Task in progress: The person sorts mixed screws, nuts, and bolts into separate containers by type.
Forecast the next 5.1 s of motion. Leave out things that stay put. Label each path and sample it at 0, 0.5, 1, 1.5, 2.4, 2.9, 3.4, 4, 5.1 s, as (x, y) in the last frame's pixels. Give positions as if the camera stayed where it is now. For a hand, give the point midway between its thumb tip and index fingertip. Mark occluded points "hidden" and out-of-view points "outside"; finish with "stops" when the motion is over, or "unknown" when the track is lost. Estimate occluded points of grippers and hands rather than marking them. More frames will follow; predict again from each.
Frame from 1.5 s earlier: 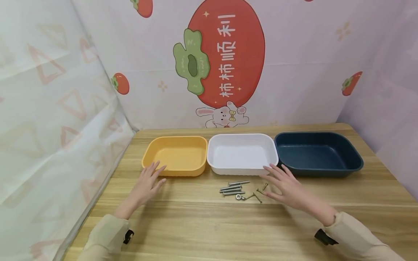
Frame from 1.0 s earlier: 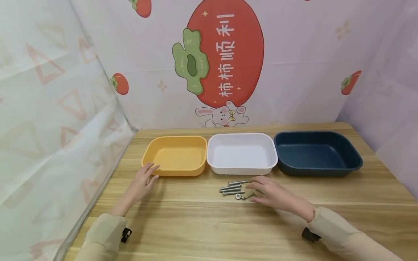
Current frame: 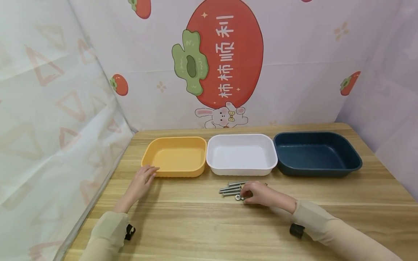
small silver nut: (242, 199) (242, 198) (240, 196) (234, 188) (213, 176) (203, 172) (197, 165) (195, 164) (184, 161)
right hand: (243, 201) (242, 200) (242, 197) (236, 191) (214, 178) (203, 173) (197, 167) (196, 162) (208, 174)

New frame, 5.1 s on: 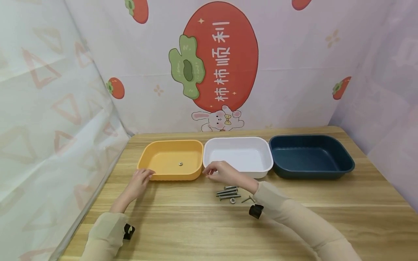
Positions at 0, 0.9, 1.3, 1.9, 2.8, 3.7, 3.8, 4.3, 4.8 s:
large silver nut: (233, 201) (233, 201) (233, 201) (232, 200) (233, 200) (233, 200) (233, 200) (228, 197) (221, 191)
right hand: (205, 176) (222, 192) (228, 197) (231, 202) (232, 202) (233, 203) (233, 202) (227, 198) (221, 192)

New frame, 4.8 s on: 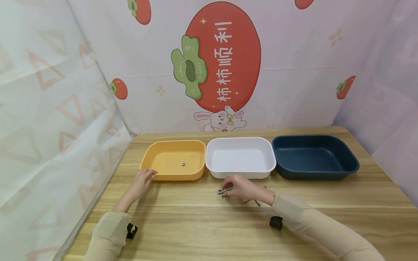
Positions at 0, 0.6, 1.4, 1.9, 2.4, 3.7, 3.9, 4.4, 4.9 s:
large silver nut: (223, 191) (214, 183) (204, 173) (200, 169) (197, 167) (187, 162) stops
left hand: (155, 176) (155, 176) (155, 176) (155, 176) (155, 176) (168, 169) (175, 167) (194, 167) (207, 169)
right hand: (223, 193) (214, 185) (202, 174) (198, 170) (195, 168) (215, 173) (220, 175) (231, 185) (239, 193)

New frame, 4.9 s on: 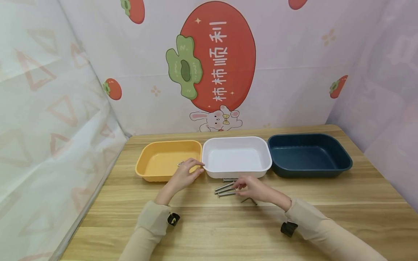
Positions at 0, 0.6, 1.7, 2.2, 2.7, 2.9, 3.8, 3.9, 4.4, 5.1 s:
long silver bolt: (229, 194) (229, 194) (228, 194) (229, 194) (229, 194) (229, 193) (232, 175) (233, 172) (233, 160) (235, 153)
left hand: (203, 169) (212, 171) stops
right hand: (235, 192) (237, 193) (237, 194) (237, 193) (238, 192) (238, 191) (243, 175) (243, 172) (244, 161) (246, 153)

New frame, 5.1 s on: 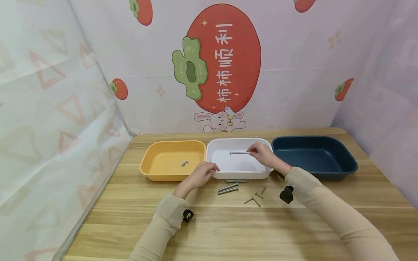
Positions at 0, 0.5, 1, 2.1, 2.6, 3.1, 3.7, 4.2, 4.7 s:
long silver bolt: (240, 153) (249, 169) stops
right hand: (249, 154) (247, 157) (246, 162) (241, 175) (238, 184) (236, 188) (236, 190) stops

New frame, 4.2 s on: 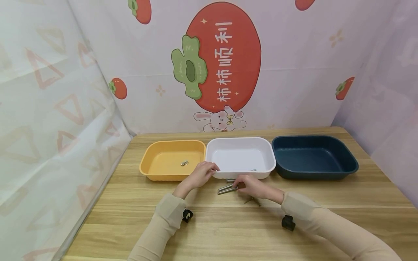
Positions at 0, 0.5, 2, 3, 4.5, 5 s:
long silver bolt: (228, 191) (229, 193) (232, 193) (240, 168) (247, 158) (248, 167)
right hand: (236, 191) (236, 193) (240, 193) (248, 170) (253, 155) (251, 158)

